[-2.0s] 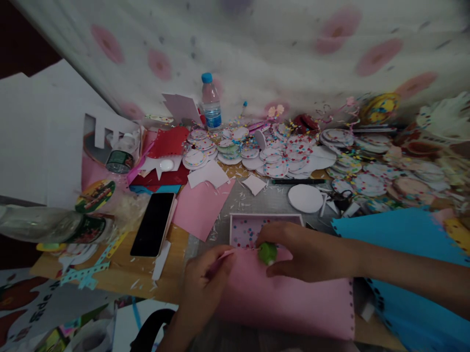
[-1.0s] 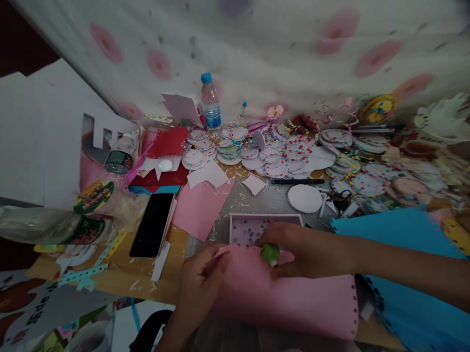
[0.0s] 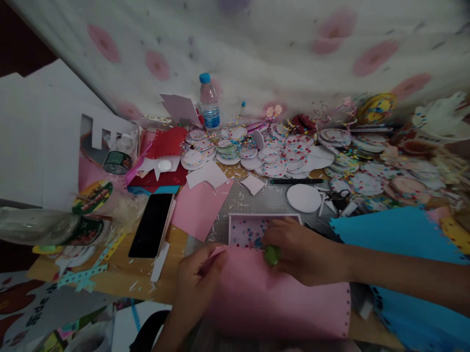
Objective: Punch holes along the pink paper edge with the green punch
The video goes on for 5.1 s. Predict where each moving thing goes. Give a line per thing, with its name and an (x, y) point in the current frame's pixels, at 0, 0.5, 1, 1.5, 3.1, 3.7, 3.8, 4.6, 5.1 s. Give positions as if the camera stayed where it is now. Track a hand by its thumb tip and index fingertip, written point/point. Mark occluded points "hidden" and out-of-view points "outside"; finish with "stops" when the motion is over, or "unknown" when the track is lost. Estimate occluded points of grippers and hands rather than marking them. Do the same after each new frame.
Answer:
small green paper punch: (272, 255) (275, 256) (281, 256) (283, 256) (287, 242) (295, 268) (292, 264) (277, 248) (273, 249)
pink paper sheet with punched edges: (276, 293) (278, 292) (278, 297) (272, 293) (260, 291) (273, 317) (272, 315) (280, 300) (268, 299)
left hand: (222, 251)/(229, 249) (219, 251)/(223, 247) (215, 253)/(220, 249) (208, 253)/(211, 247) (201, 246)/(202, 240) (254, 254)/(256, 253) (254, 253)/(256, 261) (258, 251)/(264, 259) (252, 250)/(259, 258)
right hand: (279, 269)/(274, 260) (280, 273)/(277, 261) (283, 279)/(279, 264) (283, 282)/(285, 266) (285, 250)/(288, 253) (293, 290)/(285, 272) (290, 286)/(285, 265) (275, 268)/(277, 254) (271, 270)/(275, 258)

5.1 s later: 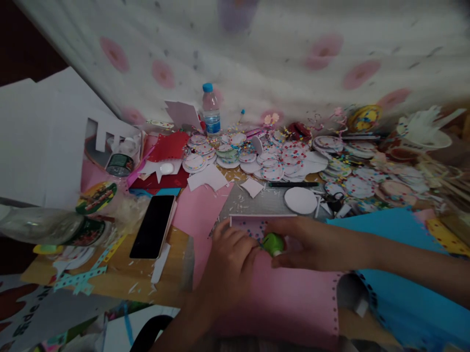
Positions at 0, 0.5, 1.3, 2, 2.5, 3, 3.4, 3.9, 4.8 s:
small green paper punch: (274, 244) (304, 234) (375, 345) (254, 284) (245, 245) (246, 245) (253, 253) (254, 254) (257, 255)
pink paper sheet with punched edges: (269, 292) (263, 288) outside (347, 329) (317, 301) stops
left hand: (254, 246)/(261, 254) (236, 243)/(242, 248) outside/(312, 349) (248, 280)/(253, 271) (237, 242)/(245, 234) (247, 251)/(248, 232) (257, 260)/(255, 239) (260, 263)/(257, 243) (265, 273)/(259, 240)
right hand: (272, 263)/(276, 253) (303, 251)/(284, 231) outside (345, 311)/(324, 287) (294, 254)/(290, 254) (286, 246)/(281, 242) (282, 252)/(274, 246) (275, 255)/(278, 264) (277, 252)/(276, 262)

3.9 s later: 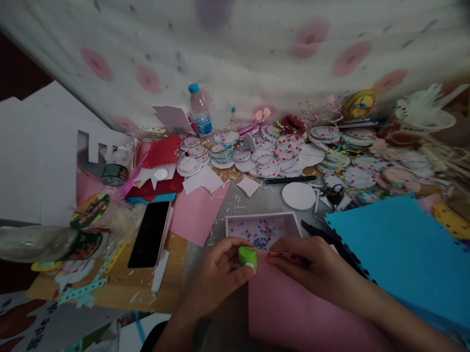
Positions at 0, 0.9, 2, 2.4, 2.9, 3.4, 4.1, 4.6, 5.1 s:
small green paper punch: (248, 259) (250, 260) (255, 255) (250, 247) (253, 251) (249, 253) (251, 255) (249, 249) (252, 251)
pink paper sheet with punched edges: (310, 303) (311, 303) (315, 297) (316, 295) (327, 297) (320, 294) (312, 293) stops
left hand: (254, 268)/(251, 246) (259, 279)/(253, 244) (262, 262)/(260, 243) (259, 259)/(256, 237) (258, 256)/(262, 239) (257, 269)/(257, 241) (262, 271)/(255, 239) (256, 256)/(254, 235) (260, 260)/(257, 238)

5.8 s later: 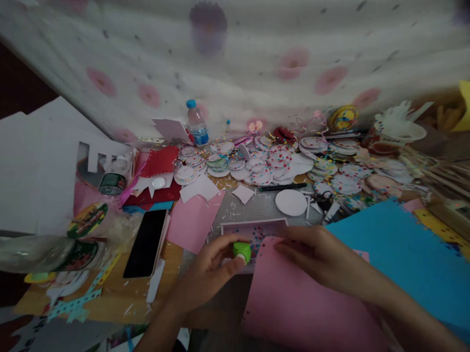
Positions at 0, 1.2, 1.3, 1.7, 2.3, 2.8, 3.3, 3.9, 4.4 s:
small green paper punch: (242, 252) (246, 264) (246, 264) (252, 262) (245, 257) (231, 252) (234, 258) (236, 258) (240, 260)
pink paper sheet with punched edges: (312, 297) (298, 297) (298, 297) (309, 303) (313, 297) (292, 302) (283, 289) stops
left hand: (244, 258)/(248, 241) (252, 274)/(249, 250) (251, 273)/(249, 251) (253, 272)/(256, 250) (246, 265)/(251, 246) (234, 262)/(235, 242) (238, 260)/(242, 248) (242, 271)/(243, 246) (246, 274)/(246, 247)
right hand: (277, 244)/(284, 256) (265, 245)/(272, 259) (265, 244)/(271, 258) (259, 275)/(254, 249) (285, 246)/(295, 256) (277, 253)/(283, 264) (267, 246)/(271, 254) (266, 243)/(284, 255) (271, 244)/(291, 257)

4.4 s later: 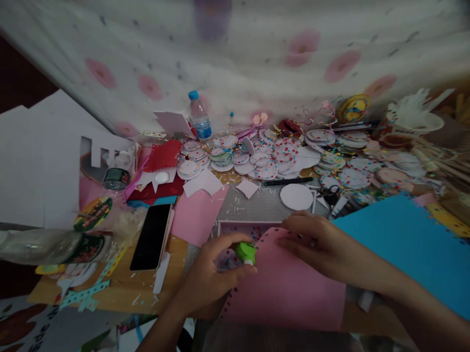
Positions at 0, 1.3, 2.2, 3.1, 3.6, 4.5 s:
small green paper punch: (246, 254) (248, 255) (255, 252) (258, 251) (275, 242) (278, 224)
pink paper sheet with punched edges: (288, 284) (294, 283) hidden (286, 284) (282, 287) (275, 293)
left hand: (253, 268)/(252, 241) (255, 263)/(253, 249) (257, 264)/(261, 246) (265, 264)/(267, 248) unknown
right hand: (278, 238)/(300, 251) (270, 247)/(267, 232) unknown

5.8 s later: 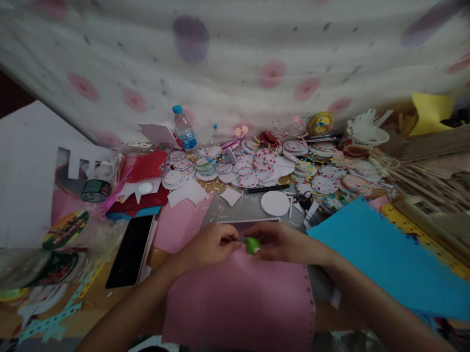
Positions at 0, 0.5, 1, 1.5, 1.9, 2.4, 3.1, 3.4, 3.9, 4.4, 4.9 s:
pink paper sheet with punched edges: (240, 301) (233, 301) (232, 303) (232, 303) (230, 303) (232, 301) (240, 302) (241, 300) (237, 302) stops
left hand: (242, 244)/(242, 250) (233, 245)/(237, 250) (230, 248)/(233, 252) (230, 249)/(233, 253) (245, 262)/(241, 244) (226, 248)/(227, 252) (233, 252)/(233, 260) (235, 253)/(235, 260) (232, 252)/(233, 256) (226, 249)/(229, 254) (224, 251)/(226, 257)
right hand: (255, 258)/(244, 241) (260, 266)/(252, 248) (259, 274)/(255, 260) (257, 274)/(256, 262) (256, 265)/(254, 258) (255, 266)/(253, 252) (248, 269)/(248, 258) (250, 270)/(249, 260) (255, 273)/(254, 259) (257, 267)/(254, 252) (254, 260)/(252, 252)

